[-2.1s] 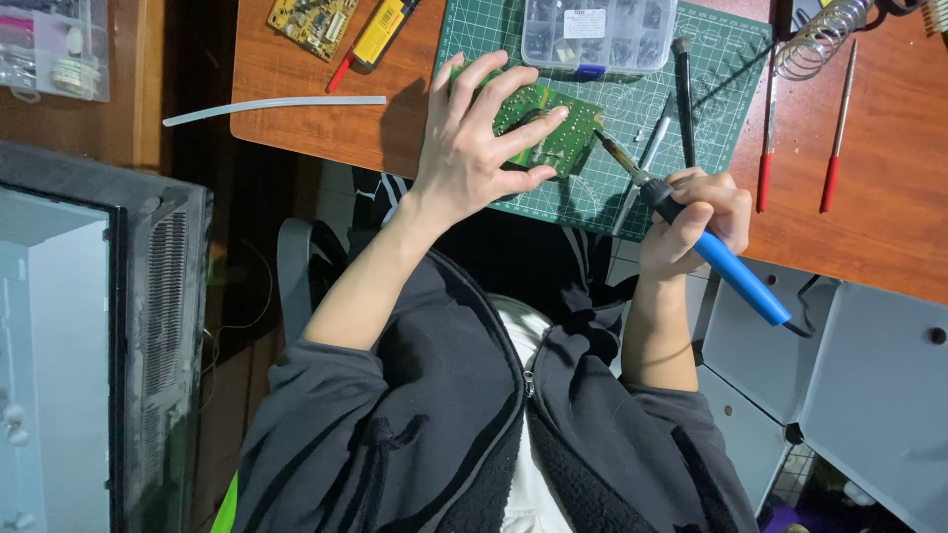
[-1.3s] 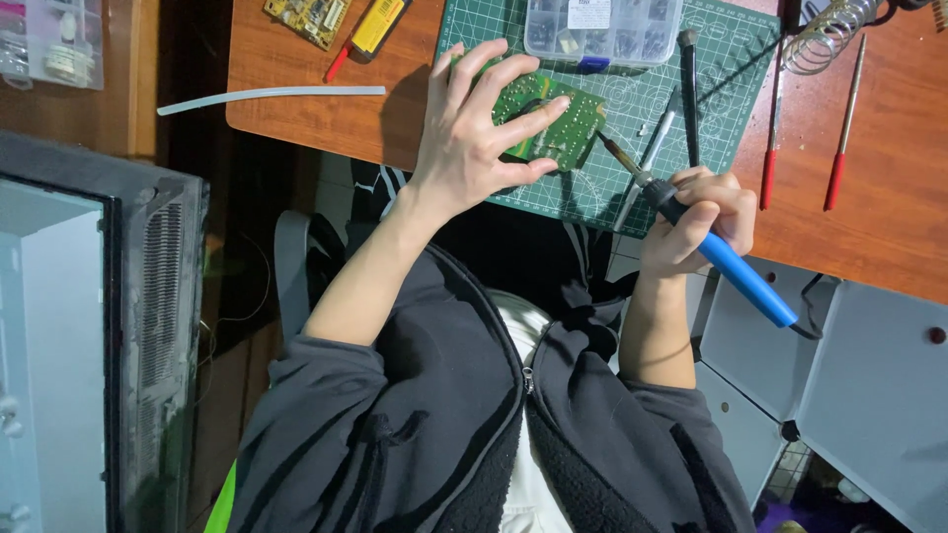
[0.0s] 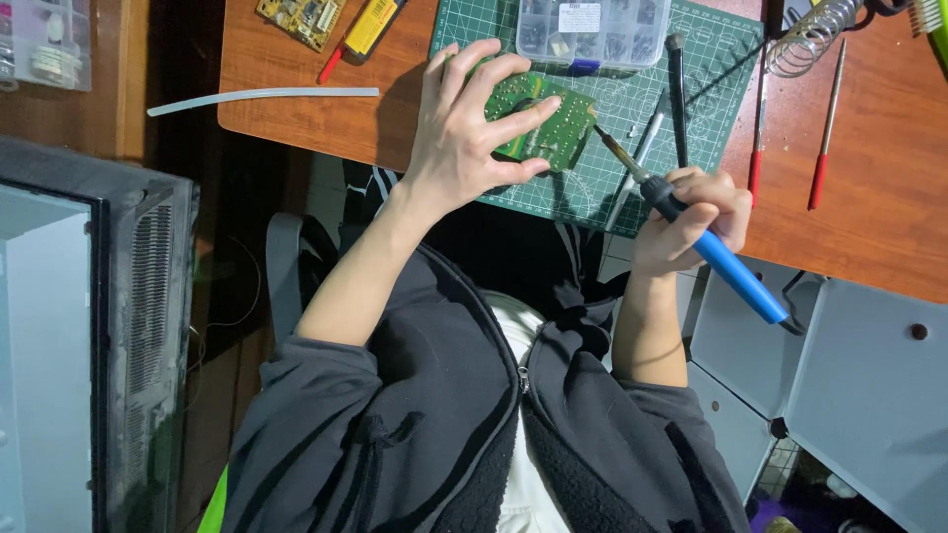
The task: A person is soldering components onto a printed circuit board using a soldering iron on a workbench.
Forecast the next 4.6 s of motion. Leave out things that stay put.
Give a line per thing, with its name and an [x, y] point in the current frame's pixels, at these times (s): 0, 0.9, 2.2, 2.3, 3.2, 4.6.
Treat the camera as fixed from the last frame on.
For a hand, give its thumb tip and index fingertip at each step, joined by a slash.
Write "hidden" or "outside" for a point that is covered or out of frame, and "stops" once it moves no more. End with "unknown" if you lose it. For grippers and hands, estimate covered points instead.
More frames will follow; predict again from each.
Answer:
right hand: [711, 212]/[689, 203] [702, 197]/[688, 203] [703, 200]/[678, 190] [704, 199]/[678, 188] [704, 217]/[684, 203] [689, 222]/[673, 205]

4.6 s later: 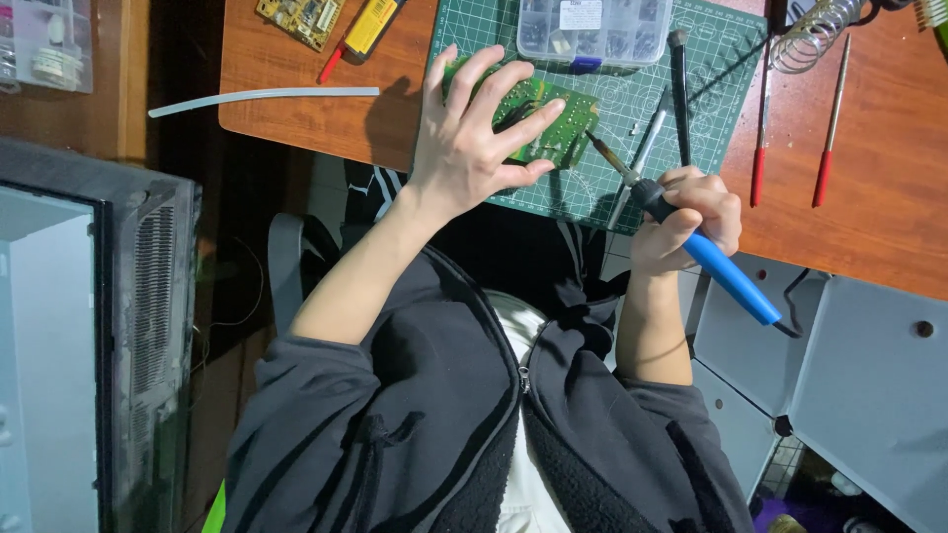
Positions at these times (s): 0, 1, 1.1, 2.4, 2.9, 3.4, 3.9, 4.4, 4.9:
blue-handled soldering iron: [687, 237] [684, 235] [685, 233] [701, 222] [703, 224] [706, 228] [699, 232] stops
right hand: [691, 222]/[675, 204] [686, 211]/[673, 201] [687, 211]/[675, 200] [715, 207]/[690, 192] [720, 213]/[695, 195] [728, 223]/[701, 200] [709, 211]/[688, 201] stops

